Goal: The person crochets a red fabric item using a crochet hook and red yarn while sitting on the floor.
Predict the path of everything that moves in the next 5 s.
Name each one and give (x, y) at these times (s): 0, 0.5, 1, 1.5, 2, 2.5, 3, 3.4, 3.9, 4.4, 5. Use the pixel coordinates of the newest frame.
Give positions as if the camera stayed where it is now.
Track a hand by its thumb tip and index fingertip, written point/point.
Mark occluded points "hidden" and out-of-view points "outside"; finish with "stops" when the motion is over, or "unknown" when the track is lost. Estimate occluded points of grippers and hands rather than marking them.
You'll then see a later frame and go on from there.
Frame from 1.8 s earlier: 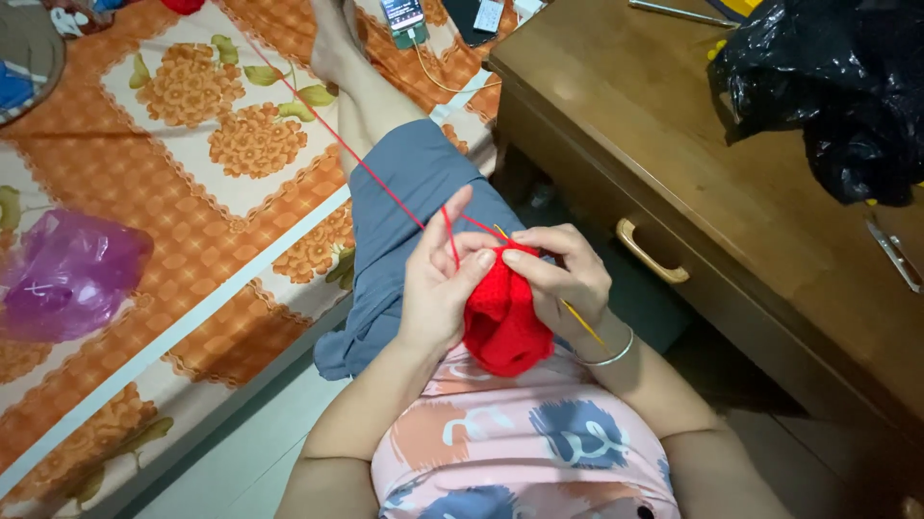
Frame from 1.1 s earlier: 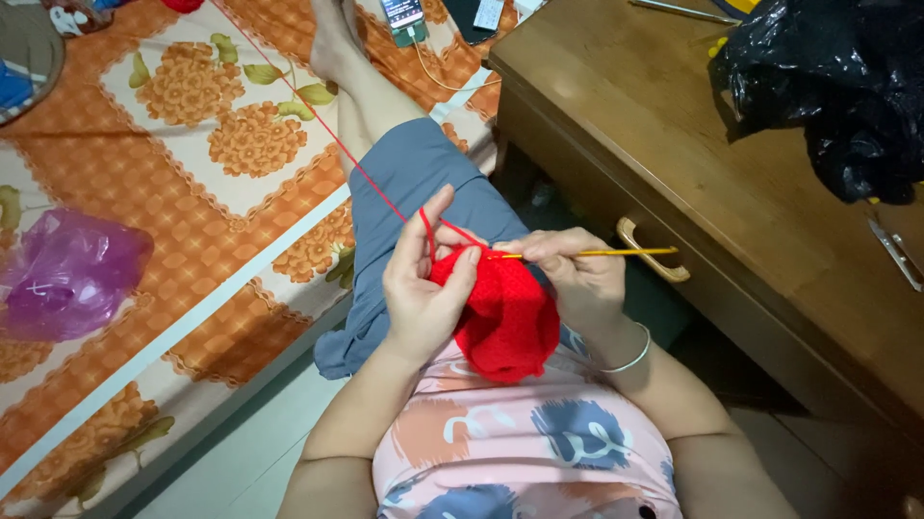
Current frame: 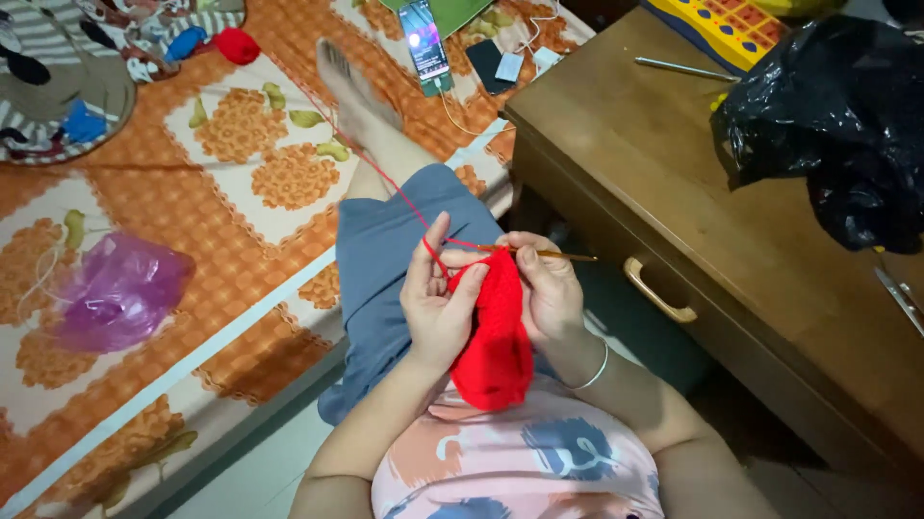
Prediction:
red crocheted fabric piece: (491, 329) (498, 323) (502, 339) (529, 378) (514, 375) (506, 370) (494, 376) (381, 323) (418, 354) (522, 359) (507, 355)
gold crochet hook: (531, 252) (528, 234) (563, 275) (588, 298) (585, 317) (602, 319) (611, 313) (596, 306) (571, 303) (596, 292) (594, 292)
left hand: (483, 267)/(442, 216) (468, 263)/(436, 229) (478, 259)/(467, 234) (511, 285)/(518, 250) (523, 321)/(513, 247) (508, 320)/(511, 242) (495, 328)/(525, 263) (502, 335)/(537, 271) (516, 305)/(530, 267) (533, 313)/(535, 257) (499, 310)/(503, 244)
right hand: (525, 251)/(512, 242) (507, 236)/(493, 222) (522, 264)/(514, 255) (567, 296)/(559, 288) (537, 311)/(533, 303) (541, 308)/(531, 308) (552, 311)/(540, 317) (554, 313)/(545, 311) (535, 306)/(527, 305) (562, 291)/(551, 294) (566, 292)/(551, 297)

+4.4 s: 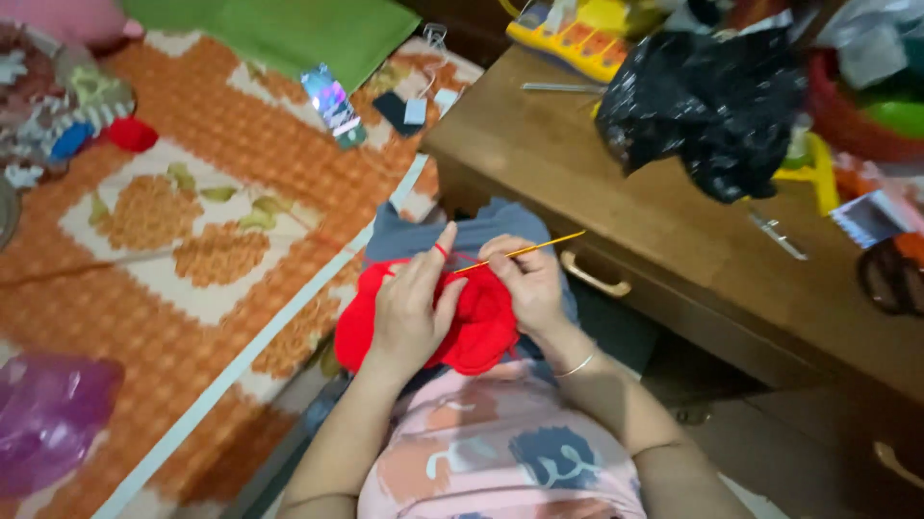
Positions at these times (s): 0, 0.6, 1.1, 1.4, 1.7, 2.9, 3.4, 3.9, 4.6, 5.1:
red crocheted fabric piece: (465, 320) (448, 316) (448, 315) (447, 315) (447, 311) (456, 313) (454, 314) (457, 319) (455, 316) (458, 309)
gold crochet hook: (520, 251) (514, 247) (529, 254) (533, 266) (529, 288) (513, 267) (495, 253) (526, 263) (517, 253) (524, 248)
left hand: (466, 279)/(453, 224) (433, 280)/(421, 218) (434, 282)/(416, 219) (445, 286)/(417, 222) (445, 282)/(419, 226) (447, 273)/(435, 237) (452, 277)/(425, 232) (444, 283)/(432, 233) (454, 274)/(448, 232) (456, 281)/(451, 237)
right hand: (491, 257)/(483, 263) (490, 253)/(479, 261) (488, 260)/(479, 269) (481, 265)/(471, 273) (469, 268)/(457, 270) (475, 265)/(470, 264) (485, 253)/(473, 253) (479, 266)/(466, 267) (480, 259)/(471, 260) (477, 255)/(473, 248)

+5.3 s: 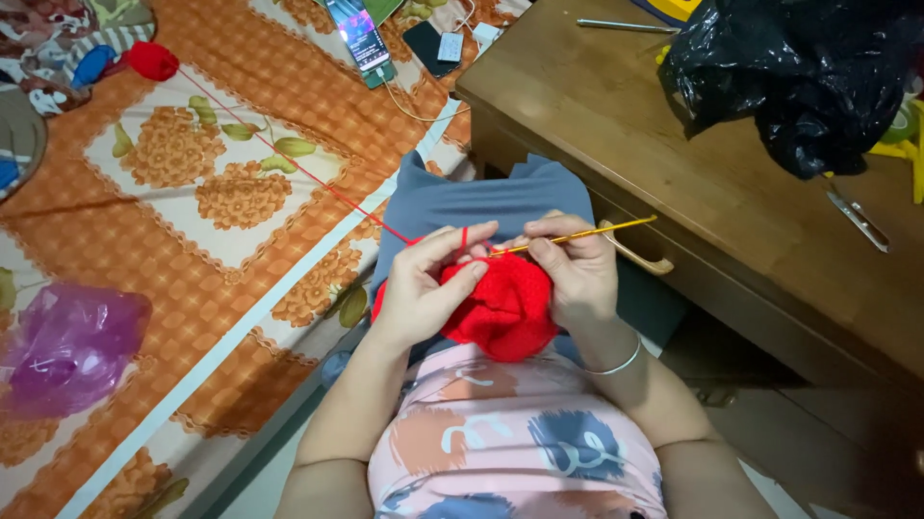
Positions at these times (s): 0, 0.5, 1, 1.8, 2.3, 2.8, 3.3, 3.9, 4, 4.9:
gold crochet hook: (573, 235) (585, 242) (588, 272) (585, 257) (548, 291) (572, 274) (555, 249) (537, 230) (541, 236) (578, 257)
left hand: (486, 268)/(493, 229) (483, 262)/(486, 219) (480, 252)/(479, 210) (479, 257)/(477, 211) (480, 259)/(467, 206) (475, 251)/(474, 218) (480, 253)/(479, 214) (479, 252)/(469, 215) (482, 254)/(466, 209) (487, 277)/(484, 216)
right hand: (528, 241)/(523, 232) (530, 244)/(523, 241) (520, 246)/(507, 250) (524, 244)/(515, 246) (507, 251)/(491, 261) (526, 257)/(518, 263) (513, 245)/(509, 236) (525, 230)/(516, 221) (519, 236)/(511, 230) (529, 253)/(515, 255)

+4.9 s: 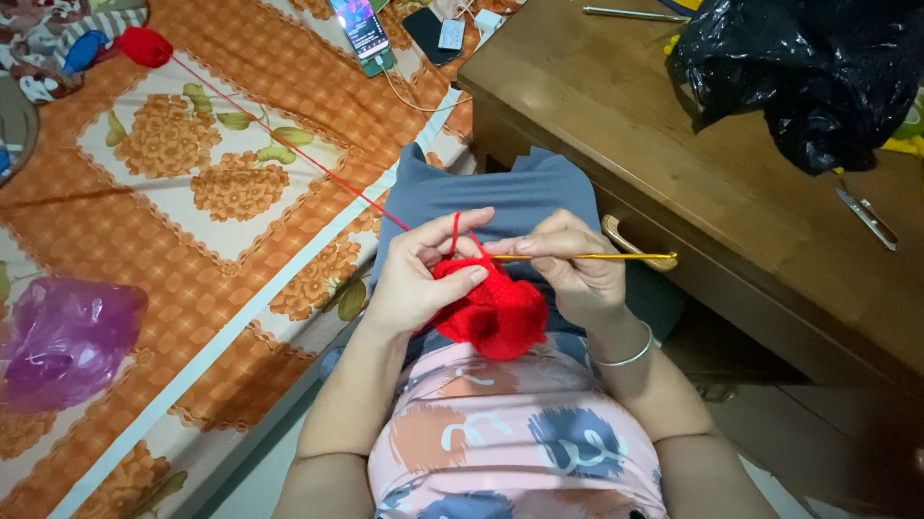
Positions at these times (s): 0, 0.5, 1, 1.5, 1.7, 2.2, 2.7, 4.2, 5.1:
red crocheted fabric piece: (491, 306) (487, 307) (495, 296) (492, 295) (489, 295) (491, 290) (488, 301) (496, 286) (492, 306)
gold crochet hook: (580, 257) (583, 241) (561, 243) (561, 219) (570, 223) (579, 248) (541, 290) (562, 251) (573, 256)
left hand: (487, 276)/(484, 213) (482, 277)/(493, 227) (502, 249)/(498, 202) (477, 257)/(476, 211) (475, 258)/(470, 207) (477, 257)/(473, 209) (484, 266)/(466, 209) (486, 246)/(478, 213) (490, 269)/(455, 189)
right hand: (530, 253)/(516, 255) (546, 243)/(529, 248) (512, 245)/(508, 235) (538, 223)/(531, 212) (544, 225)/(537, 215) (524, 241)/(511, 242) (508, 267)/(486, 266) (517, 229)/(512, 221) (530, 252)/(517, 254)

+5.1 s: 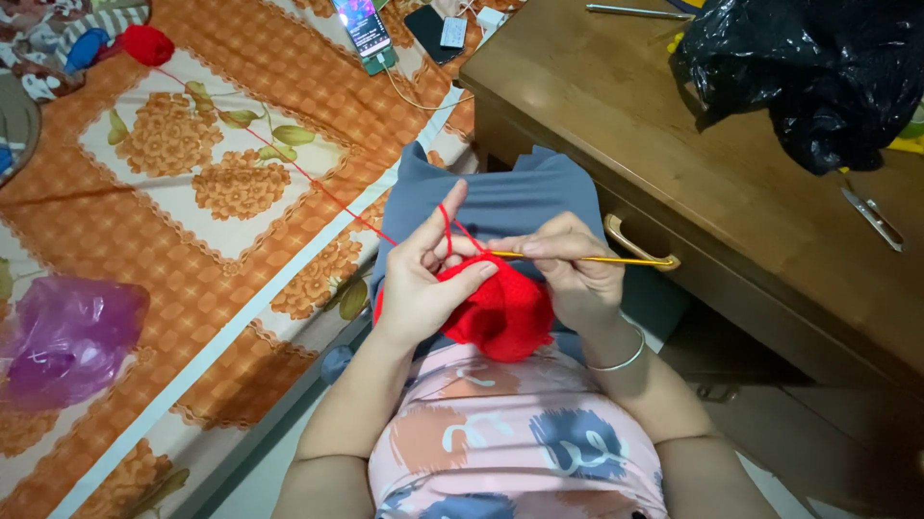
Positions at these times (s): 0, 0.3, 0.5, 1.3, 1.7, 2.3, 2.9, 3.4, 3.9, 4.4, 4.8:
red crocheted fabric piece: (495, 307) (494, 309) (492, 309) (489, 311) (504, 296) (500, 303) (515, 300) (519, 294) (517, 294) (510, 292) (505, 295)
gold crochet hook: (577, 258) (583, 263) (584, 253) (579, 239) (573, 235) (568, 267) (561, 236) (588, 233) (599, 245) (589, 276) (564, 289)
left hand: (493, 270)/(458, 189) (488, 278)/(472, 195) (487, 282)/(484, 197) (480, 282)/(496, 205) (506, 252)/(506, 181) (519, 247)/(520, 201) (491, 259)/(466, 180) (495, 262)/(467, 183) (490, 261)/(465, 184) (497, 258)/(472, 193) (502, 258)/(453, 186)
right hand: (535, 254)/(521, 255) (542, 253)/(527, 257) (544, 250)/(529, 254) (546, 238)/(531, 245) (536, 234)/(528, 227) (533, 254)/(525, 244) (549, 235)/(533, 239) (558, 236)/(538, 245) (554, 240)/(532, 250) (542, 258)/(520, 256) (528, 260)/(506, 254)

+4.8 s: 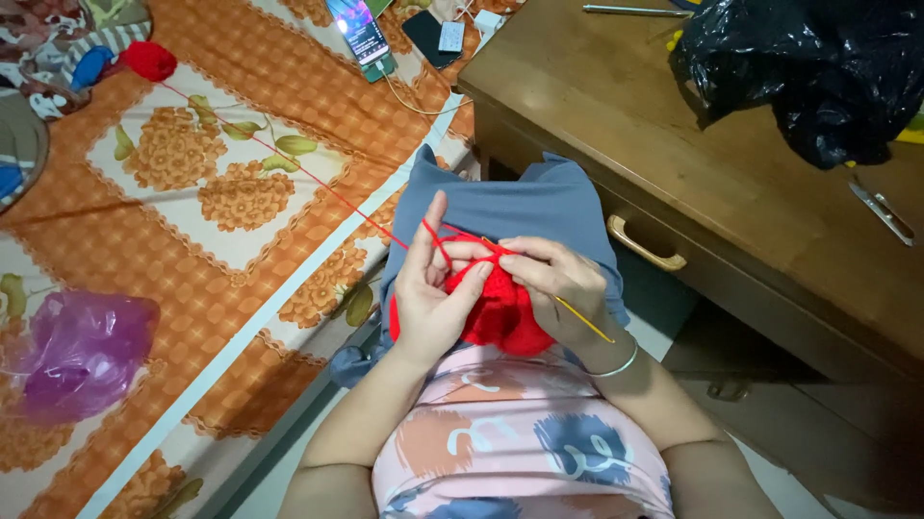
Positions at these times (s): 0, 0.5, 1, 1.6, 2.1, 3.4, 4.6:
gold crochet hook: (552, 296) (567, 299) (555, 260) (546, 253) (571, 270) (570, 242) (561, 291)
left hand: (491, 266)/(439, 196) (475, 260)/(448, 194) (482, 258)/(471, 215) (487, 259)/(457, 202) (489, 275)/(471, 204) (501, 273)/(490, 212) (481, 259)/(474, 209)
right hand: (514, 268)/(493, 262) (534, 282)/(506, 277) (527, 250)/(517, 248) (526, 247)/(514, 242) (527, 257)/(508, 261) (533, 239)/(525, 237) (525, 273)/(500, 267)

